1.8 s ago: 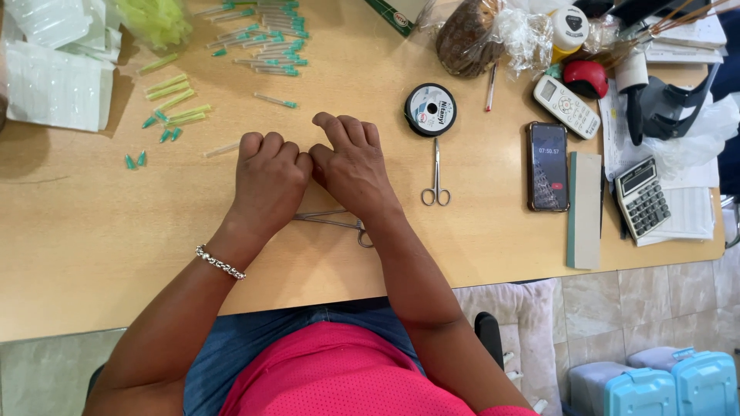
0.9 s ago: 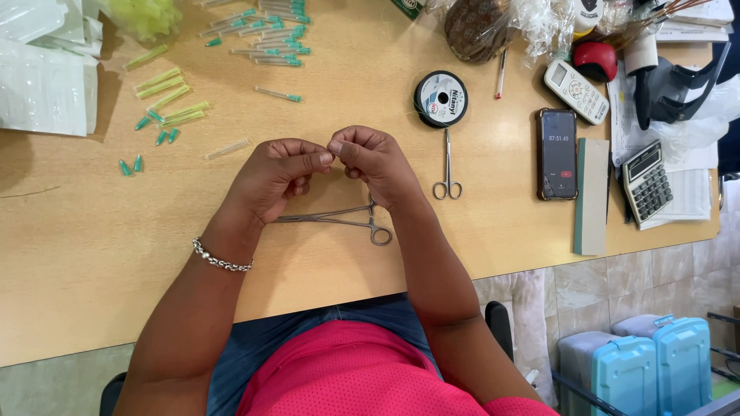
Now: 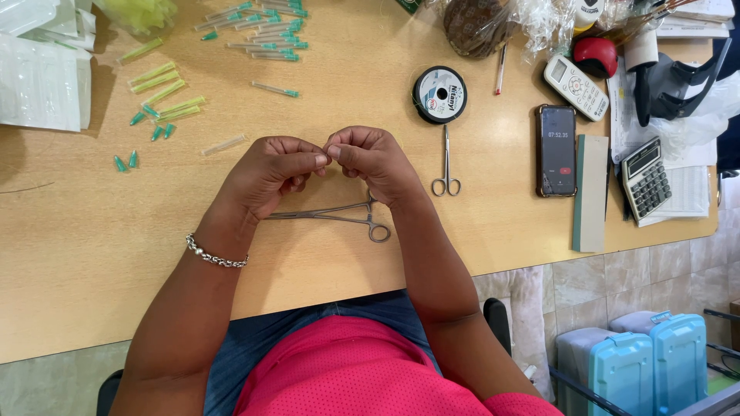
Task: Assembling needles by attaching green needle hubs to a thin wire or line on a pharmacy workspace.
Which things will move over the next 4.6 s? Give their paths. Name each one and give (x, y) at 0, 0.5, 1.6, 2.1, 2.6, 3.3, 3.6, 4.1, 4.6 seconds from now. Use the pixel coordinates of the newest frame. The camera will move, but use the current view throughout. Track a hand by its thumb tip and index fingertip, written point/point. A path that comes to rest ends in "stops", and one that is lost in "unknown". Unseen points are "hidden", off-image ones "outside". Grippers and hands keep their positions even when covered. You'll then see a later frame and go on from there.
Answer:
left hand: (325, 162)/(328, 158) (330, 166)/(330, 162) (332, 170)/(331, 164) (329, 164)/(329, 159) (331, 166)/(330, 161) stops

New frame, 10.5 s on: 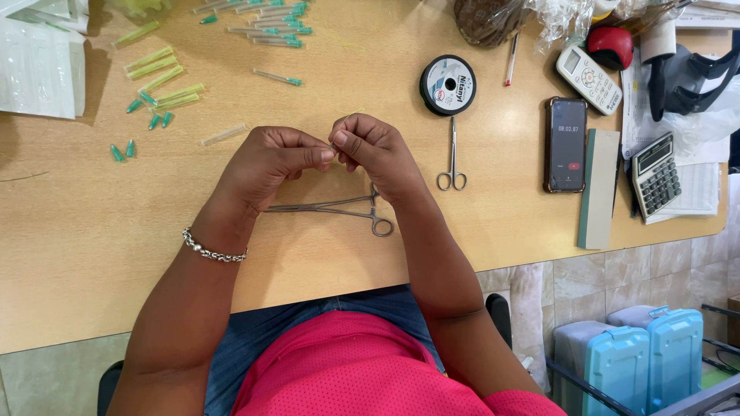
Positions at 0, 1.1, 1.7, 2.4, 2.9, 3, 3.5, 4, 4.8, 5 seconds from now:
thin yellowish nylon line: (334, 154) (308, 110) (311, 112) (303, 104) (303, 105) (303, 105) (307, 111) (305, 106) (332, 141) (342, 149)
left hand: (331, 158)/(330, 148) (313, 121)/(309, 118) (321, 124)/(318, 118) (316, 122)/(311, 119) (320, 121)/(314, 117) (319, 121)/(314, 117) (321, 122)/(316, 119) (314, 120)/(312, 117) (331, 138)/(326, 137) (347, 152)/(343, 147)
right hand: (336, 133)/(337, 140) (324, 139)/(326, 136) (331, 136)/(331, 138) (328, 136)/(329, 135) (326, 136)/(327, 139) (327, 136)/(326, 140) (332, 136)/(330, 143) (343, 133)/(339, 136) (349, 129)/(342, 123) (345, 130)/(337, 128)

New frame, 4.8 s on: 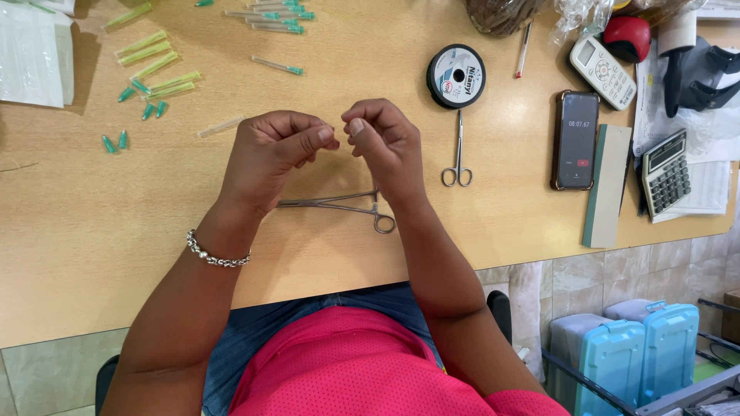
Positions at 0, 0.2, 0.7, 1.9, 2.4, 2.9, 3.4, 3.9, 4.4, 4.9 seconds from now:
thin yellowish nylon line: (335, 135) (345, 144) (343, 148) (340, 147) (340, 145) (341, 148) (299, 95) (303, 95) (294, 88) (292, 87)
left hand: (333, 132)/(329, 131) (350, 148)/(347, 141) (343, 156)/(342, 147) (340, 152)/(339, 144) (342, 151)/(341, 143) (341, 153)/(340, 145) (312, 112)/(311, 108) (318, 115)/(317, 114) (327, 121)/(324, 122) (327, 121)/(327, 124)
right hand: (353, 123)/(346, 116) (348, 123)/(340, 121) (347, 126)/(344, 130) (341, 125)/(340, 133) (343, 124)/(338, 129) (339, 126)/(339, 132) (321, 140)/(327, 126) (329, 134)/(330, 133) (351, 129)/(342, 137) (350, 131)/(341, 139)

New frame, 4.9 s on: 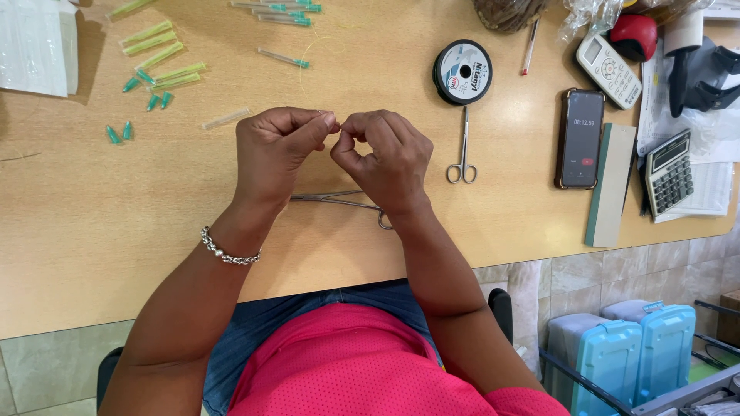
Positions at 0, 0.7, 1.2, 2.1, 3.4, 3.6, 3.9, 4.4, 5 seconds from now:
small steel scissors: (464, 149) (464, 149) (467, 170) (371, 206) (443, 154) stops
thin yellowish nylon line: (301, 81) (293, 60) (331, 85) (359, 141) (353, 129) (365, 144) (352, 139) (341, 136) (343, 138)
left hand: (335, 116)/(334, 119) (324, 109)/(323, 103) (358, 142)/(355, 137) (364, 147)/(361, 152) (363, 151)/(361, 145) (368, 157)/(365, 151) (349, 144)/(348, 137) (342, 143)/(344, 135) (342, 144)/(344, 137)
right hand: (358, 127)/(349, 135) (420, 163)/(420, 153) (464, 190)/(474, 170) (339, 223)/(358, 213) (439, 201)/(439, 191) (438, 179)/(434, 171) (363, 129)/(354, 122) (346, 126)/(343, 124) (344, 122)/(346, 127)

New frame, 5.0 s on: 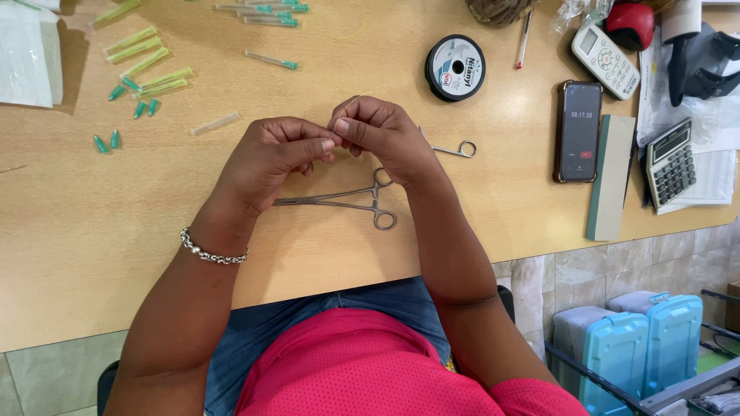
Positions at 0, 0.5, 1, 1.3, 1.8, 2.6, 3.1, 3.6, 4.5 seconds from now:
long steel forceps: (338, 200) (338, 200) (338, 200) (338, 200) (338, 200) (338, 200) (337, 193) (360, 194) (320, 126)
thin yellowish nylon line: (335, 139) (336, 140) (338, 142) (338, 142) (338, 141) (318, 117) (294, 80) (288, 68) (306, 94)
left hand: (334, 145)/(337, 138) (336, 149)/(337, 140) (335, 151)/(337, 142) (336, 151)/(338, 143) (335, 151)/(337, 143) (322, 127)/(324, 121) (298, 106)/(301, 97) (288, 96)/(292, 86) (299, 100)/(303, 99)
right hand: (335, 123)/(338, 128) (335, 123)/(339, 129) (335, 123)/(339, 131) (335, 123)/(340, 132) (335, 121)/(340, 130) (371, 193)/(359, 156) (393, 226)/(381, 191) (388, 237)/(398, 207) (384, 198)/(314, 197)

